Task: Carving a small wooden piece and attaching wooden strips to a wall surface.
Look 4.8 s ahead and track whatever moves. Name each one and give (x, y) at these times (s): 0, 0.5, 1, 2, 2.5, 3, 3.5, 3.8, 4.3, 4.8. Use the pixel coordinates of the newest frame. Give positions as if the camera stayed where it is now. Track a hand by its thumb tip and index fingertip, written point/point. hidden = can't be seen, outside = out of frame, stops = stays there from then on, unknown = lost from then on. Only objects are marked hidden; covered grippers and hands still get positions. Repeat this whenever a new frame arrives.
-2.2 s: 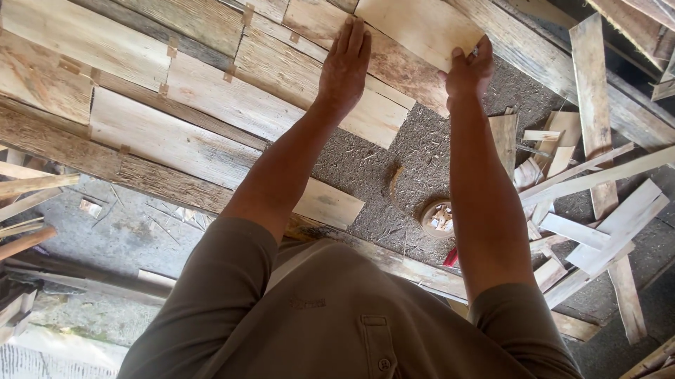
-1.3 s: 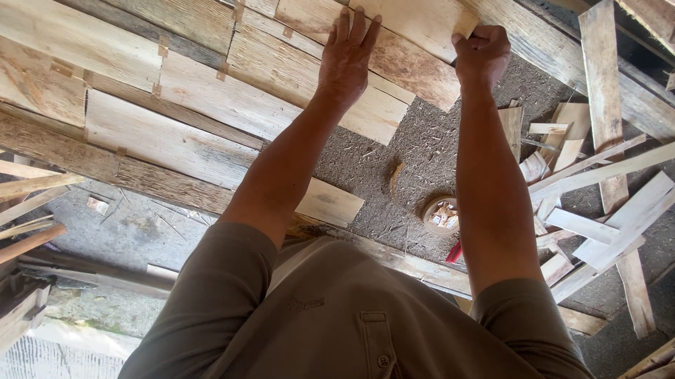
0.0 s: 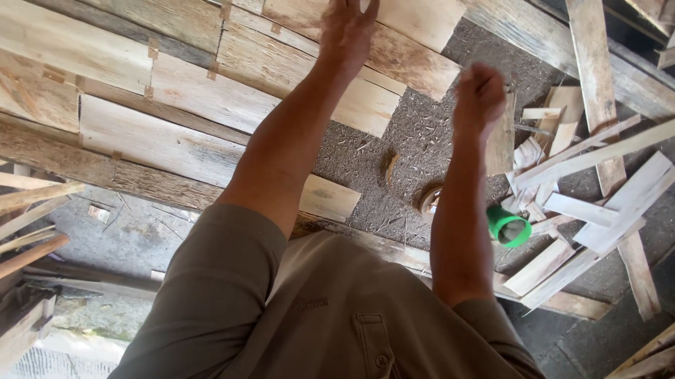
pale wood veneer sheet: (417, 15) (412, 30) (414, 19) (395, 4) outside outside outside outside (397, 4) (415, 125)
red utility knife: (458, 238) (458, 238) (463, 217) (403, 8) outside outside outside outside outside (438, 165)
left hand: (349, 21)/outside (348, 14)/(355, 9) (342, 8)/outside (352, 16)/outside (350, 21)/outside (349, 19)/outside (351, 21)/outside (349, 25)/outside (382, 26)/outside (397, 135)/(395, 119)
right hand: (466, 74)/(467, 71) (427, 218)/(428, 215) (455, 224)/(459, 223) (433, 17)/(425, 9) outside outside outside outside outside (455, 136)/(464, 109)

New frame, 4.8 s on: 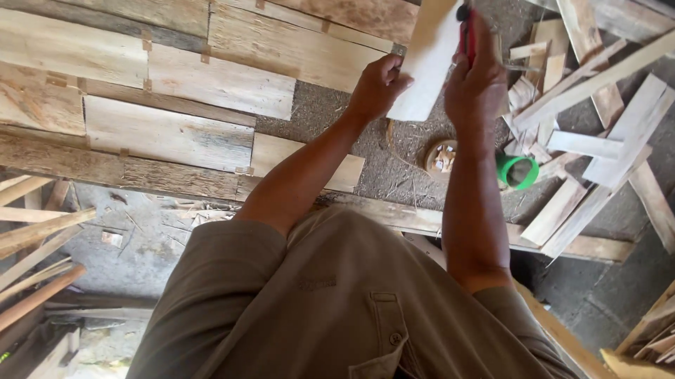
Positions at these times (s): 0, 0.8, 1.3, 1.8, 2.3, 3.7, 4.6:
pale wood veneer sheet: (427, 58) (428, 112) (427, 103) stops
red utility knife: (467, 37) (459, 109) (459, 95) (457, 98) (459, 105) (450, 140) (439, 171)
left hand: (411, 79)/(405, 66) (392, 151)/(408, 120) (394, 142)/(413, 119) (392, 138)/(416, 113) stops
right hand: (471, 52)/(476, 16) (447, 117)/(458, 85) (433, 119)/(452, 79) (434, 119)/(448, 83) (437, 123)/(445, 91) (428, 158)/(432, 128) (417, 185)/(423, 157)

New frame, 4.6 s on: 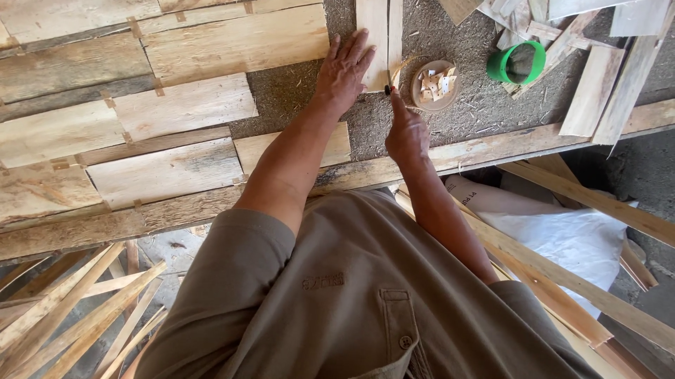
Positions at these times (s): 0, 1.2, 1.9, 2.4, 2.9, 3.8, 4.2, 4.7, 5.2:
pale wood veneer sheet: (372, 32) (377, 25) (388, 21) (391, 16) (302, 72) (290, 82) (284, 58) outside outside
red utility knife: (393, 97) hidden hidden (403, 147) stops
left hand: (361, 88)/(373, 44) (319, 121)/(316, 105) (295, 161)/(286, 146) (290, 139)/(282, 125) (278, 66)/(273, 48) (261, 92)/(253, 79) (247, 70)/(240, 54) (249, 2)/outside (257, 8)/outside
right hand: (400, 123)/(396, 90) (388, 91)/(400, 76) (377, 68)/(417, 38) (386, 51)/(402, 51) (343, 107)/(331, 57) (326, 60)/(327, 54) (326, 33)/(320, 23) outside outside

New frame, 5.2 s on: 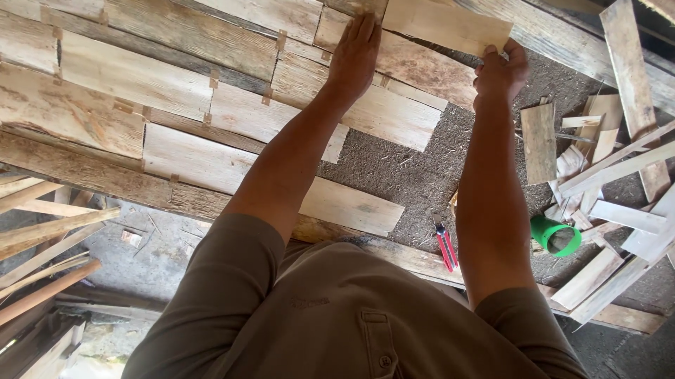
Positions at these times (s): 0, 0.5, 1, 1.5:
pale wood veneer sheet: (447, 25) (433, 37) stops
right hand: (489, 46)/(496, 40) (484, 56)/(488, 53) stops

